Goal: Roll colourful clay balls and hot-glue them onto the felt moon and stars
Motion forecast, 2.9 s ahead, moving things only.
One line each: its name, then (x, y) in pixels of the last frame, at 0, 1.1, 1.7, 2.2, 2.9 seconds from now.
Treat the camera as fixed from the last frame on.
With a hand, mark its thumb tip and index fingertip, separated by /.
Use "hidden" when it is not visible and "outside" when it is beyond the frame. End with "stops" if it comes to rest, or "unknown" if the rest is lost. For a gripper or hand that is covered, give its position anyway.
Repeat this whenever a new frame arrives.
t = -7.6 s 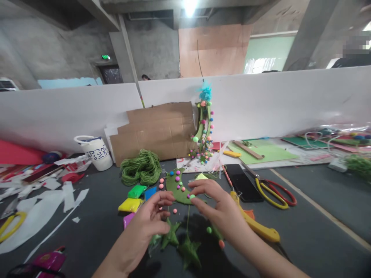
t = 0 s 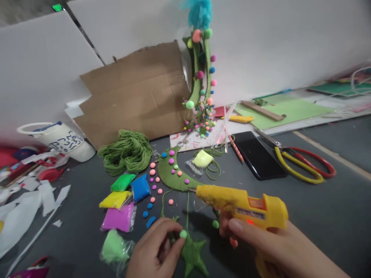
yellow hot glue gun: (246, 212) (247, 208) (252, 205) (279, 185) (253, 196)
left hand: (183, 238)/(184, 239) (187, 241)/(194, 238) (175, 235)/(178, 230) (160, 233)/(164, 231) (161, 231)/(164, 237)
right hand: (224, 220)/(223, 227) (227, 217)/(229, 227) (229, 214)/(231, 223) (253, 188)/(245, 196) (232, 199)/(226, 206)

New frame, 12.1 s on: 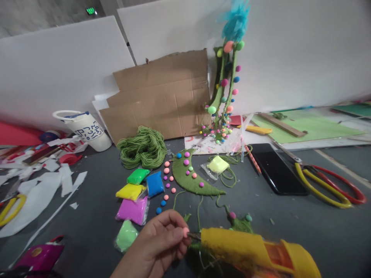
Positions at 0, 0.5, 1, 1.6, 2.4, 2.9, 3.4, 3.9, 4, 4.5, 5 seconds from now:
pink clay ball: (185, 232) (185, 231) (188, 243) (193, 245) (196, 247) (196, 247) (196, 247) (197, 249) (197, 249) (196, 248) (198, 250)
left hand: (187, 230)/(184, 231) (189, 228)/(184, 230) (189, 242)/(188, 248) (192, 245)/(193, 252) (190, 252)/(198, 251) (187, 240)/(194, 238) (188, 247)/(196, 244) (195, 247)/(201, 249) (195, 248)/(201, 249) (195, 247)/(200, 249) (192, 250)/(201, 250)

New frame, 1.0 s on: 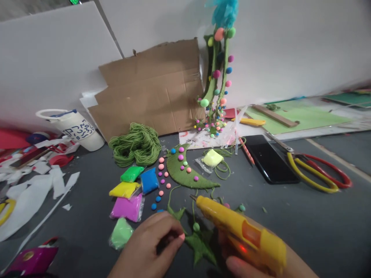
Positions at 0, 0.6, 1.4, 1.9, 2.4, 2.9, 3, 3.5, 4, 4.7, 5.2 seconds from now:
pink clay ball: (182, 236) (187, 238) (190, 240) (190, 240) (190, 240) (192, 241) (192, 241) (191, 240) (192, 243) (191, 240) (192, 240)
left hand: (183, 235)/(183, 241) (187, 238)/(187, 245) (185, 245)/(193, 243) (181, 234)/(189, 231) (183, 240)/(191, 237) (189, 240)/(196, 241) (189, 240)/(196, 242) (189, 240)/(194, 241) (187, 243)/(196, 242) (190, 242)/(194, 243) (191, 243)/(197, 242)

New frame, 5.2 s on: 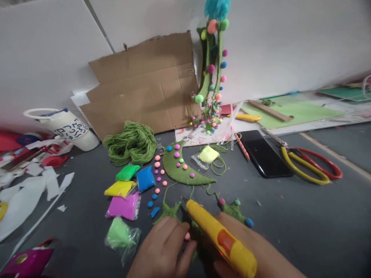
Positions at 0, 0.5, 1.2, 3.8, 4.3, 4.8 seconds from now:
yellow hot glue gun: (222, 238) (222, 238) (261, 192) hidden hidden (256, 212)
purple clay ball: (192, 175) (192, 175) (192, 175) (177, 218) (176, 217) (190, 227)
left hand: (187, 239)/(192, 238) (186, 237)/(190, 240) (182, 209)/(188, 210) (178, 217)/(175, 215) (177, 218)/(174, 216) (192, 232)/(193, 234)
right hand: (222, 261)/(208, 244) (222, 261)/(212, 247) (238, 204)/(231, 194) unknown

